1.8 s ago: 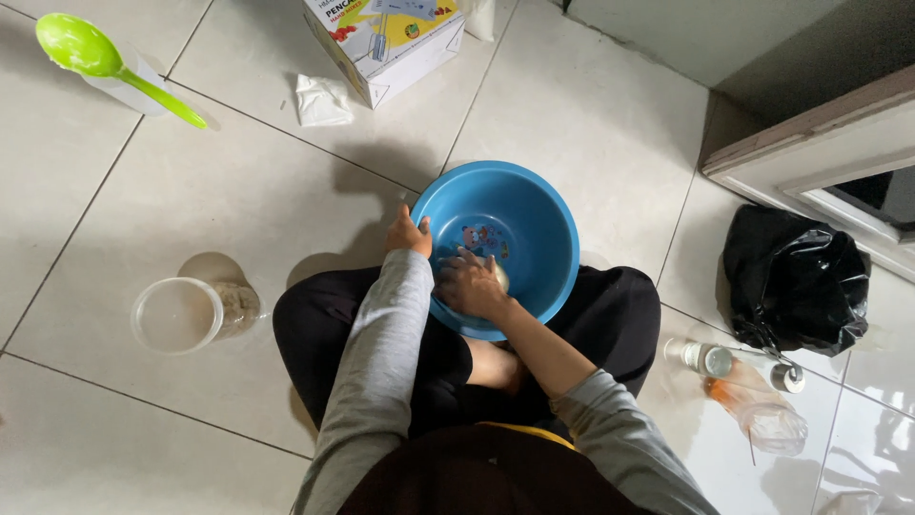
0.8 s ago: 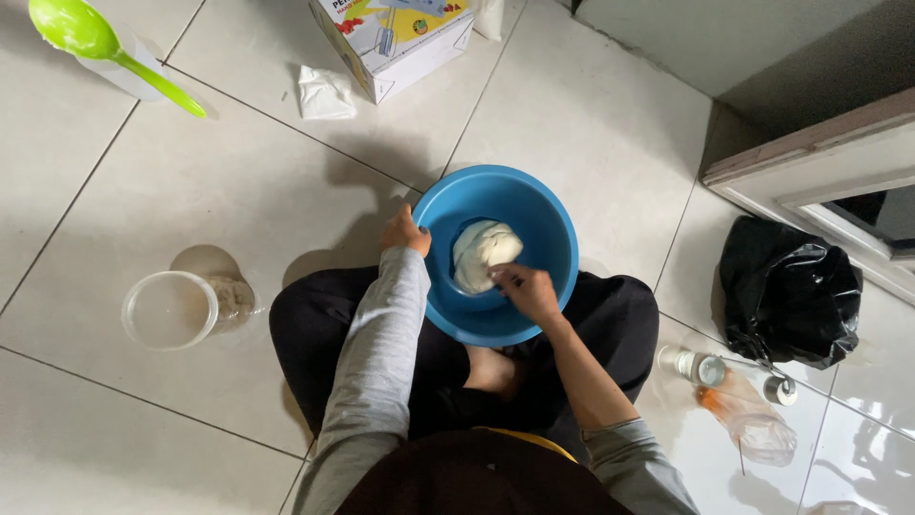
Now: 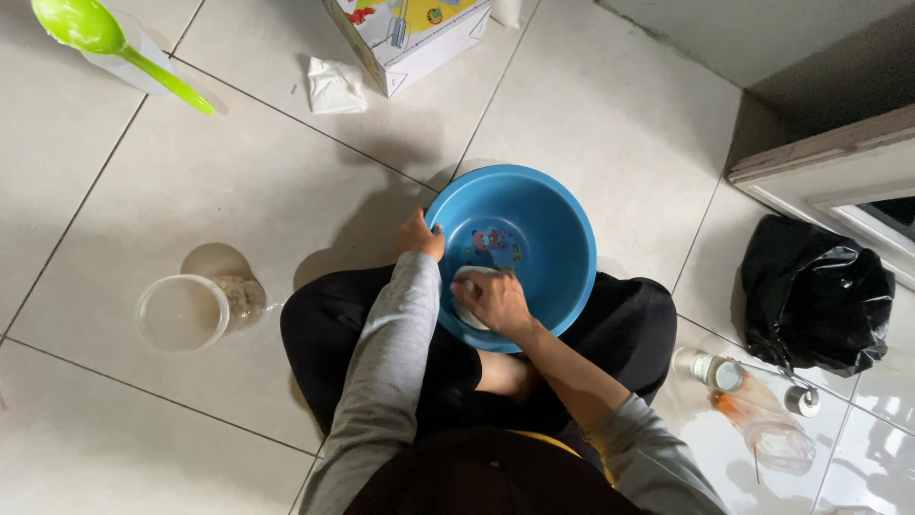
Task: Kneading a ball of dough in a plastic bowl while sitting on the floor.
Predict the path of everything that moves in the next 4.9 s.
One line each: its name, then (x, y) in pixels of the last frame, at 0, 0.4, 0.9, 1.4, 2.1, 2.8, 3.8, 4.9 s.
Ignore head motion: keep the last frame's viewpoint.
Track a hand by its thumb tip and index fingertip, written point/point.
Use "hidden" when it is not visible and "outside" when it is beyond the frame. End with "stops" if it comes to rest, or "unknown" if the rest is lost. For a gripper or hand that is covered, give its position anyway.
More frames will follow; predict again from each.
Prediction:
white ball of dough: (478, 296) (485, 286) (486, 260) (498, 288) (504, 261) (482, 280) (489, 279) (550, 280)
right hand: (456, 287)/(464, 287) (468, 311)/(478, 288) (456, 221)/(464, 205) (487, 302)/(492, 265) (496, 317)/(490, 298) (467, 251)/(473, 249) (456, 256)/(458, 240) (592, 259)/(591, 265)

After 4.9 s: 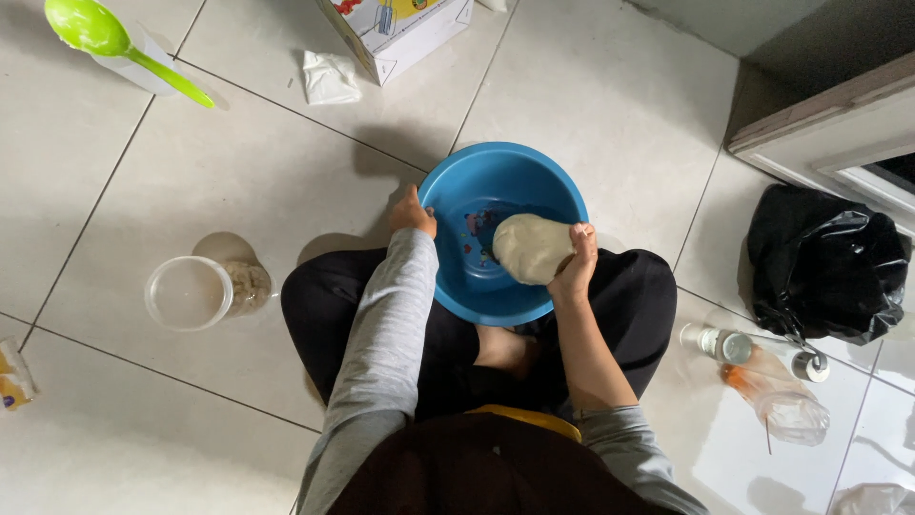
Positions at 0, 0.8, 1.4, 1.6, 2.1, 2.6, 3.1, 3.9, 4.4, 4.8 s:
white ball of dough: (533, 248) (497, 244) (491, 243) (488, 242) (472, 246) (474, 236) (472, 239) (479, 236) (492, 252) (468, 259)
left hand: (429, 209)/(415, 194) (430, 208)/(413, 192) (429, 201)/(412, 186) (429, 201)/(412, 185) (433, 185)/(409, 189) (431, 198)/(408, 188) (431, 195)/(411, 184) (433, 208)/(416, 186) (427, 228)/(408, 199) (417, 235)/(405, 207)
right hand: (575, 225)/(575, 231) (447, 246)/(442, 228) (548, 197)/(539, 193) (504, 192)/(511, 209) (437, 255)/(439, 240) (442, 210)/(449, 209) (496, 229)/(491, 231) (462, 240)/(476, 239) (479, 275)/(487, 273) (461, 294)/(465, 274)

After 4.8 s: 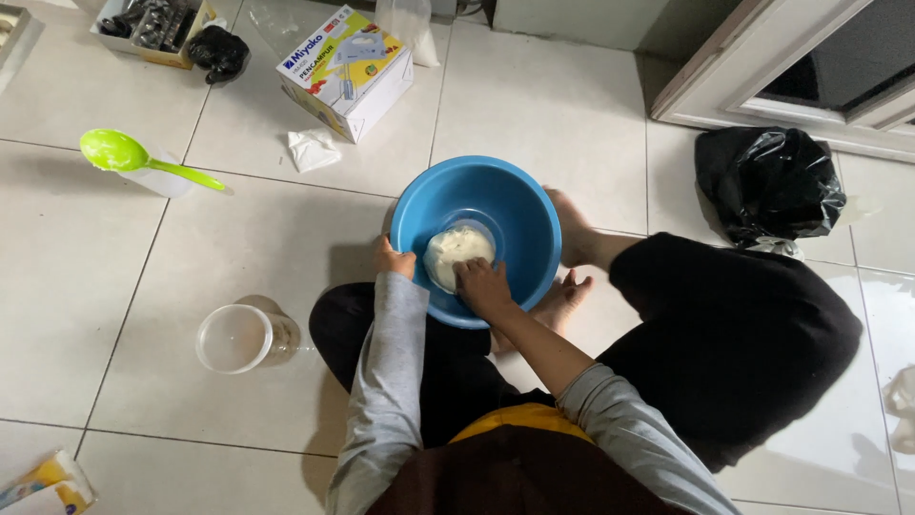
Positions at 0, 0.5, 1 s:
white ball of dough: (457, 256) (455, 261) (459, 276)
right hand: (459, 289)/(459, 270) (470, 234)/(474, 237) (426, 231)/(446, 229)

